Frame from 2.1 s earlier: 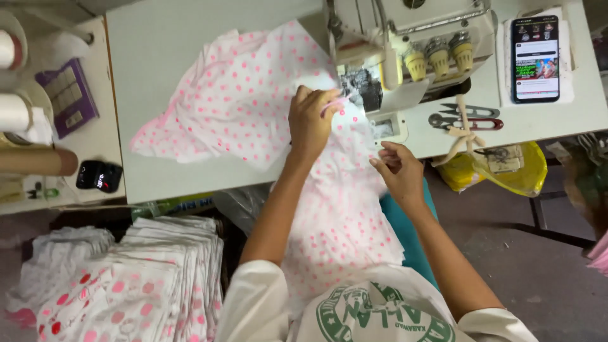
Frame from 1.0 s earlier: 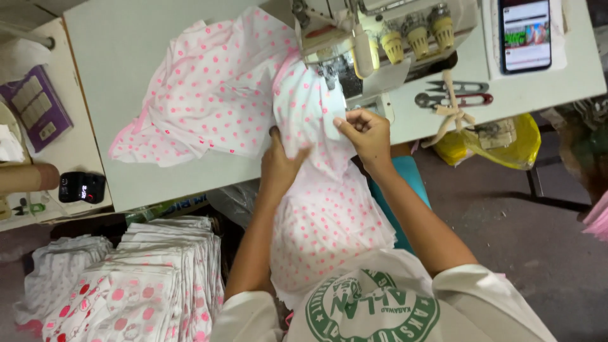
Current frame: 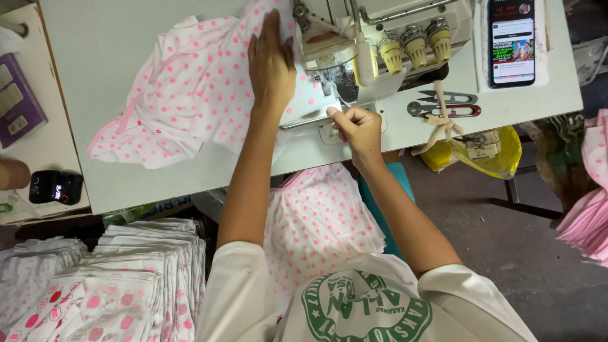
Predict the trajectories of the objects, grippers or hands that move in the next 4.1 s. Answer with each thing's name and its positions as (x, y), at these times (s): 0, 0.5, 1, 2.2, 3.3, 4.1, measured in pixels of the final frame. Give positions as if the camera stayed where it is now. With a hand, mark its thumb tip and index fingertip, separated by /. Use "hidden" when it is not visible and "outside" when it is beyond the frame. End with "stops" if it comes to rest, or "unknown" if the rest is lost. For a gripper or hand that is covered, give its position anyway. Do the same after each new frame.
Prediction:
white pink-dotted fabric piece with pink trim: (257, 85) (254, 93) (235, 115) stops
white pink-dotted fabric piece with pink trim: (318, 219) (318, 219) (308, 227) (307, 222) (300, 233) (287, 276)
left hand: (285, 40)/(274, 14) (217, 79)/(195, 68) (334, 190)/(333, 182) (342, 202)/(345, 197) (320, 193)/(318, 194) (270, 231)/(271, 232)
right hand: (330, 110)/(347, 133) (355, 186)/(375, 205) (349, 248)/(348, 243) (327, 166)/(332, 163) (335, 191)/(347, 185) (324, 258)/(337, 257)

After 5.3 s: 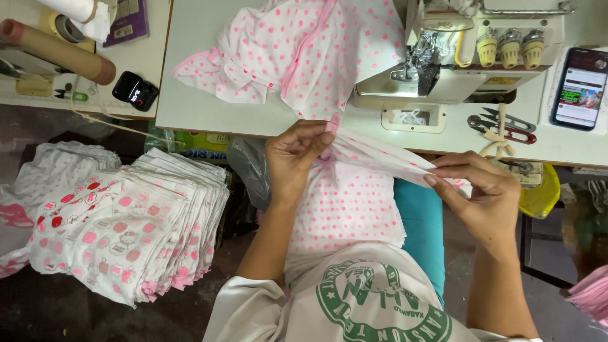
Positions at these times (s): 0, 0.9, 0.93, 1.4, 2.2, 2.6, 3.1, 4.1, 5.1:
white pink-dotted fabric piece with pink trim: (375, 160) (349, 128) (350, 127) (356, 123) (335, 97) (337, 68) (340, 65) (302, 65) (302, 65)
white pink-dotted fabric piece with pink trim: (347, 209) (347, 209) (347, 209) (347, 209) (347, 209) (347, 209) (347, 209) (332, 206) (327, 204)
left hand: (332, 136)/(327, 128) (406, 82)/(404, 78) (409, 88)/(407, 82) (402, 74)/(407, 59) (394, 98)/(389, 66) (391, 45)/(386, 17) (340, 43)/(313, 23) (374, 160)/(378, 159) (376, 196)/(376, 197)
right hand: (427, 176)/(431, 174) (407, 116)/(408, 114) (408, 117)/(408, 116) (414, 119)/(413, 121) (396, 138)/(395, 148) (408, 95)/(410, 113) (414, 142)/(423, 167) (399, 181)/(398, 177) (376, 160)/(383, 160)

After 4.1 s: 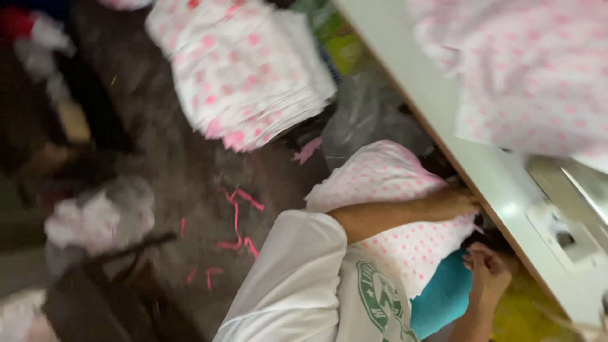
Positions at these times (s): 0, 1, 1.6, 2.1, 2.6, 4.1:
white pink-dotted fabric piece with pink trim: (394, 204) (391, 200) (459, 226) (467, 213) (508, 224) (587, 173)
left hand: (475, 212)/(478, 214) (446, 240)/(446, 240) (510, 218)/(512, 211) (534, 191)/(536, 186) (541, 162)/(551, 146) (577, 161)/(586, 127)
right hand: (474, 248)/(476, 244) (477, 213)/(482, 220) (503, 220)/(514, 217) (460, 240)/(462, 244) (492, 254)/(495, 256) (601, 200)/(590, 201)

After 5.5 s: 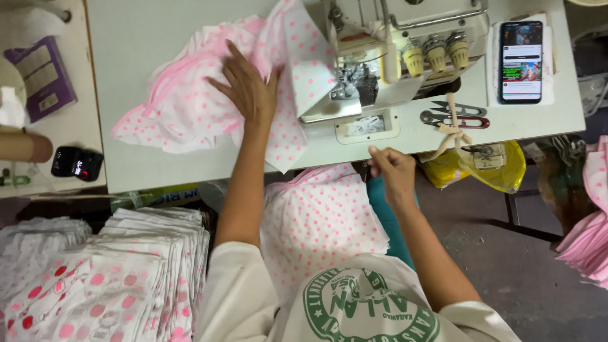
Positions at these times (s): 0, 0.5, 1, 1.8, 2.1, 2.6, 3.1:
white pink-dotted fabric piece with pink trim: (285, 81) (273, 114) stops
white pink-dotted fabric piece with pink trim: (321, 219) (321, 219) (329, 221) (326, 225) (333, 231) (322, 231) (306, 287)
left hand: (277, 61)/(231, 42) (282, 149)/(293, 142) (342, 175)/(339, 175) (338, 208)/(337, 206) (340, 185)/(336, 182) (312, 170)/(311, 167) (225, 244)/(227, 236)
right hand: (369, 149)/(376, 170) (344, 249)/(343, 245) (372, 206)/(368, 202) (345, 182)/(346, 178) (343, 187)/(347, 180) (356, 220)/(351, 225) (371, 265)/(372, 257)

